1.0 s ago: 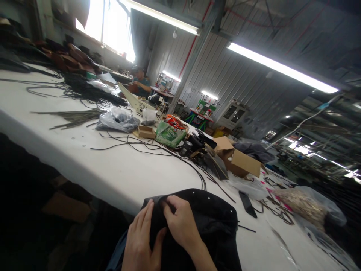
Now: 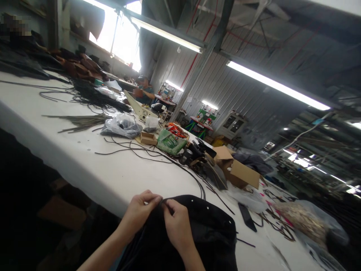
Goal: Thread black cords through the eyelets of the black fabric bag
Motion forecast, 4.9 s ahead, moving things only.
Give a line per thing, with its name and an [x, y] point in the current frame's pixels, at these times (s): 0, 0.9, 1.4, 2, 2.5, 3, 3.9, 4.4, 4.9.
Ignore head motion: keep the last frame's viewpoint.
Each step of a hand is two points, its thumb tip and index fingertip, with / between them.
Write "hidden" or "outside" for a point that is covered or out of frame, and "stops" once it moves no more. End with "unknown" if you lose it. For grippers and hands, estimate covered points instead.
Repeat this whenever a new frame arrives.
black fabric bag: [195, 237] [184, 245] [186, 245] [184, 251] [188, 258] [185, 259] [191, 257] [194, 251] [196, 248]
black cord: [162, 201] hidden hidden [143, 213] [174, 209] [148, 197] [196, 214] [242, 235] [243, 237]
right hand: [163, 203]/[160, 213] [183, 217]/[176, 212] [186, 193]/[187, 215] [180, 209]/[178, 213] [183, 215]/[178, 212] [182, 217]/[177, 216] [203, 220]/[201, 220] [264, 236]/[265, 240] [262, 237]/[261, 234]

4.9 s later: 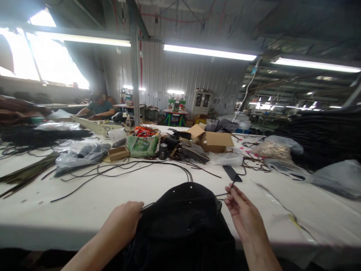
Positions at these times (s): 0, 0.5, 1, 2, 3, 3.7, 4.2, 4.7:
black fabric bag: [182, 232] [184, 226] [185, 220] [184, 221] [173, 213] [193, 191] [172, 221] [173, 225]
black cord: [217, 196] [222, 195] [219, 194] [177, 196] [176, 193] [172, 183] [170, 176] [182, 173]
left hand: [142, 216]/[144, 217] [143, 214]/[148, 218] [157, 199]/[156, 199] [168, 193]/[171, 198] [172, 191]/[172, 197] [174, 195]/[172, 193] [173, 151]/[172, 156] [191, 138]/[190, 143]
right hand: [228, 189]/[230, 185] [237, 188]/[235, 184] [234, 184]/[229, 182] [182, 198]/[178, 200] [179, 195]/[176, 198] unknown

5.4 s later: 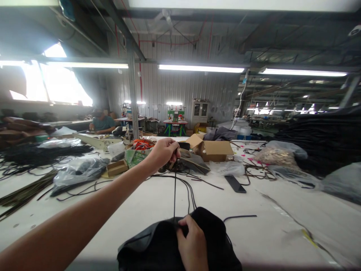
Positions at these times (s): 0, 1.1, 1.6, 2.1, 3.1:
black fabric bag: [169, 247] [187, 217] [187, 224] [187, 232] [195, 255]
black cord: [175, 194] [180, 196] [178, 189] [228, 236] [261, 263]
left hand: [179, 144]/[179, 150] [199, 160]/[197, 165] [180, 163]/[181, 168] [172, 190]/[168, 180] [193, 245]/[200, 235]
right hand: [182, 227]/[179, 227] [158, 218]/[151, 221] unknown

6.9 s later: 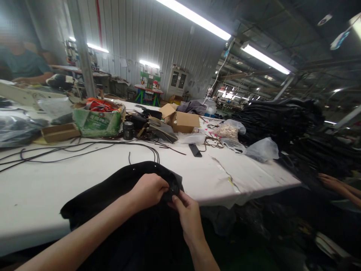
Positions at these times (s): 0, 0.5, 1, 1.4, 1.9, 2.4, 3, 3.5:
black fabric bag: [138, 230] [139, 230] [139, 229] [139, 223] [136, 223] [134, 210] [131, 202] [127, 210]
black cord: [170, 190] [170, 192] [173, 197] [193, 187] [210, 194] [215, 194] [196, 183] [185, 183]
left hand: [165, 189]/[164, 197] [164, 189]/[162, 196] [169, 193]/[166, 199] [162, 166]/[161, 159] [145, 209]/[150, 187] [153, 201]/[165, 191] [187, 194]/[176, 189] [182, 188]/[178, 184]
right hand: [172, 194]/[170, 187] [172, 194]/[170, 187] [175, 194]/[172, 187] [210, 187]/[210, 189] [244, 191]/[248, 196] [263, 191]/[263, 197] [209, 160]/[206, 160] [179, 164]/[177, 167]

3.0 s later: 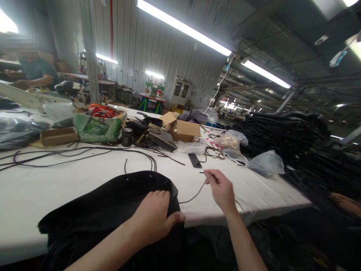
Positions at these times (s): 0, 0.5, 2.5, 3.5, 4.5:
black fabric bag: [118, 218] [113, 227] outside [116, 233] [116, 232]
black cord: [193, 198] [180, 197] [107, 174] [154, 180] [151, 179]
left hand: [182, 212]/[170, 204] [177, 205]/[173, 199] unknown
right hand: [207, 173]/[205, 173] [175, 176]/[174, 179] [105, 203]/[96, 187] [158, 180]/[157, 184] [155, 180]/[155, 185]

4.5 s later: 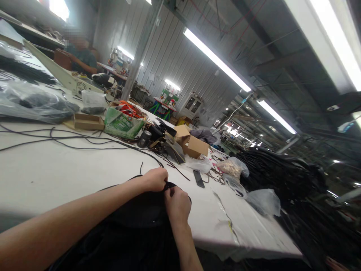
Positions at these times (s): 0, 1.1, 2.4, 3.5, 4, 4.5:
black fabric bag: [133, 232] [131, 236] [140, 248] [146, 239] stops
black cord: [167, 188] [167, 186] [158, 194] [166, 192] [171, 193] [169, 198]
left hand: [165, 186]/[165, 186] [164, 191]/[161, 189] [114, 235]/[127, 232] [168, 193]/[168, 193] [179, 198]/[175, 210] [176, 204]/[173, 202]
right hand: [171, 190]/[169, 194] [173, 187]/[169, 187] [164, 190]/[161, 197] [176, 198]/[162, 207] [182, 199]/[166, 211] [178, 202]/[164, 214]

